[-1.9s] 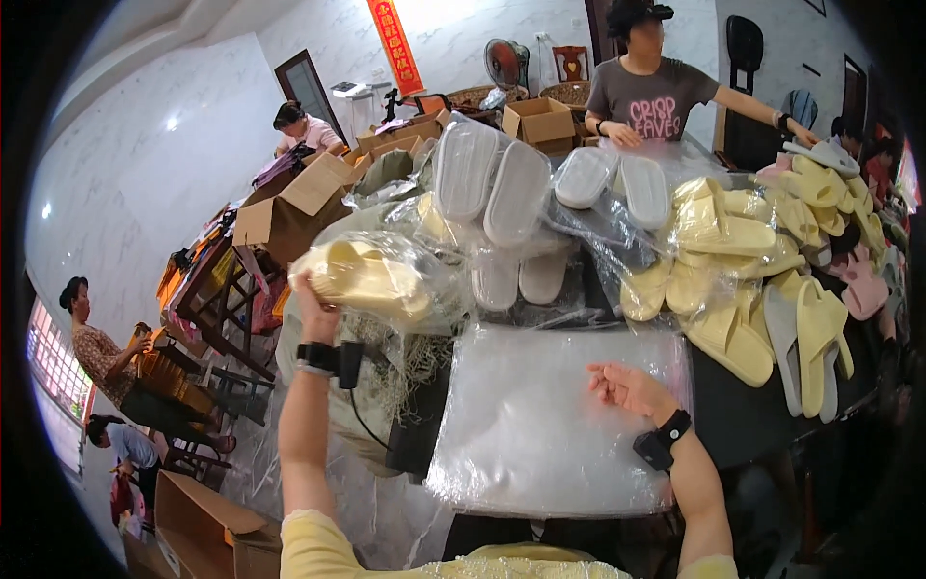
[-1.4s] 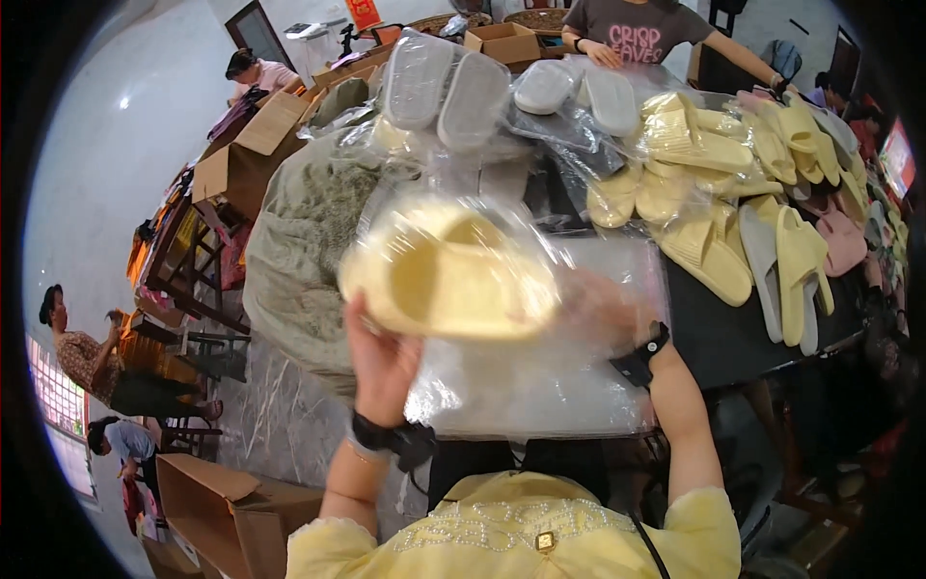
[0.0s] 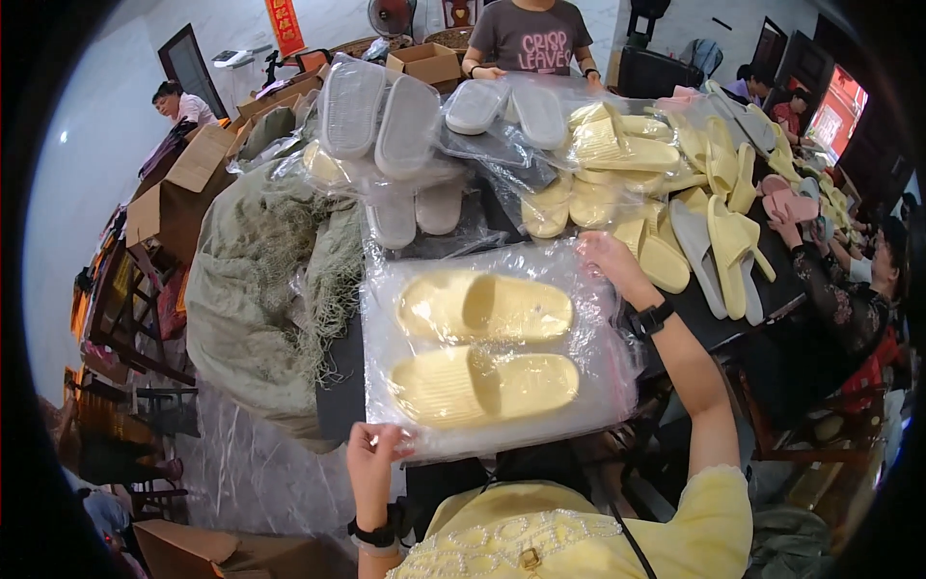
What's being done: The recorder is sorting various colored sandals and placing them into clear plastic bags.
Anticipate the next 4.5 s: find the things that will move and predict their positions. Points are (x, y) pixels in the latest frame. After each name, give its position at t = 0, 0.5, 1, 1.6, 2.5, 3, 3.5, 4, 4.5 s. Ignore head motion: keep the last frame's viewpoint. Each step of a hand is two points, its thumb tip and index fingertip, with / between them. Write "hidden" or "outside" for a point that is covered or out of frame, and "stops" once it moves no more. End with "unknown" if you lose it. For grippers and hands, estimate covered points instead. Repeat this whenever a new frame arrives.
pair of yellow sandals: (482, 347) (487, 355) (484, 359) (485, 355) (665, 266) (473, 320) (541, 345) (683, 302) (713, 245)
left hand: (383, 426)/(380, 431) (383, 424)/(385, 428) (414, 429)/(392, 402) (451, 422)/(401, 388) (470, 425)/(442, 389) (487, 429)/(447, 389) (489, 439)/(443, 389) unknown
right hand: (582, 243)/(578, 240) (601, 289)/(600, 293) (600, 309)/(583, 303) (488, 369)/(486, 350) (673, 283)/(669, 255) (476, 326)/(473, 319) (547, 347)/(550, 336) (687, 293)/(689, 279) (728, 243)/(730, 241)

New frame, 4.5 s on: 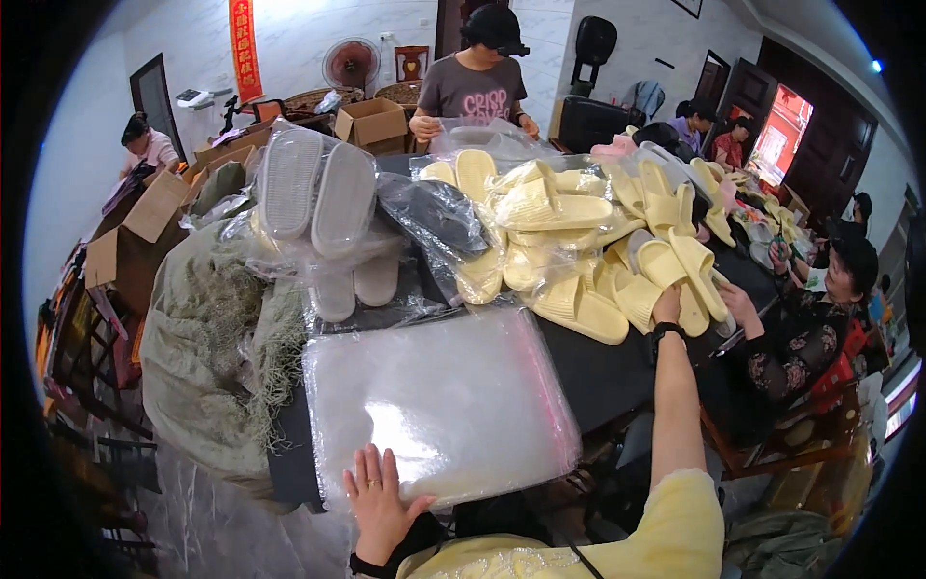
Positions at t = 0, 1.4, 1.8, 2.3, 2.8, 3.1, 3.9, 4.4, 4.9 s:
pair of yellow sandals: (655, 287) hidden (655, 313) stops
pair of yellow sandals: (550, 203) (529, 243) (434, 394) (426, 399) (429, 398) (413, 414) (411, 397) stops
clear plastic bag: (553, 201) (539, 243) (443, 397) (437, 413) stops
left hand: (433, 499)/(383, 457) (437, 493)/(390, 451) (436, 496)/(397, 459) (375, 486)/(358, 490) (355, 482)/(360, 497) (325, 484)/(333, 499) (332, 486)/(337, 499) (340, 492)/(341, 507) (328, 488)/(337, 515)
right hand: (669, 284)/(672, 281) (637, 252)/(628, 246) (552, 415)/(549, 414) (575, 399)/(558, 405) (537, 389)/(538, 391) (534, 389)/(538, 399) (532, 396)/(532, 380) (550, 412)/(554, 399) (558, 449)/(564, 462)

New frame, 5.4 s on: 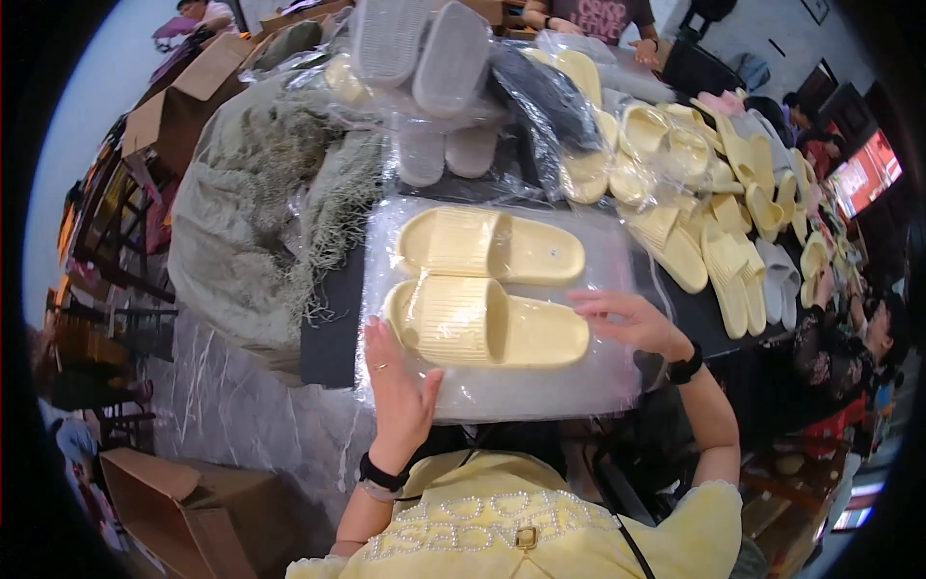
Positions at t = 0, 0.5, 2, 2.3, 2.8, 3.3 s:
pair of yellow sandals: (488, 287) (475, 292) (459, 267) (504, 337) (672, 290) (759, 256)
left hand: (436, 369)/(384, 328) (457, 365)/(395, 327) (482, 374)/(428, 333) (480, 379)/(433, 333) (474, 379)/(417, 331) (475, 376)/(420, 329)
right hand: (593, 331)/(578, 313) (503, 301)/(492, 278) (484, 256)/(487, 252) (534, 338)/(527, 326) (685, 303)/(687, 282) (691, 220)/(691, 204)

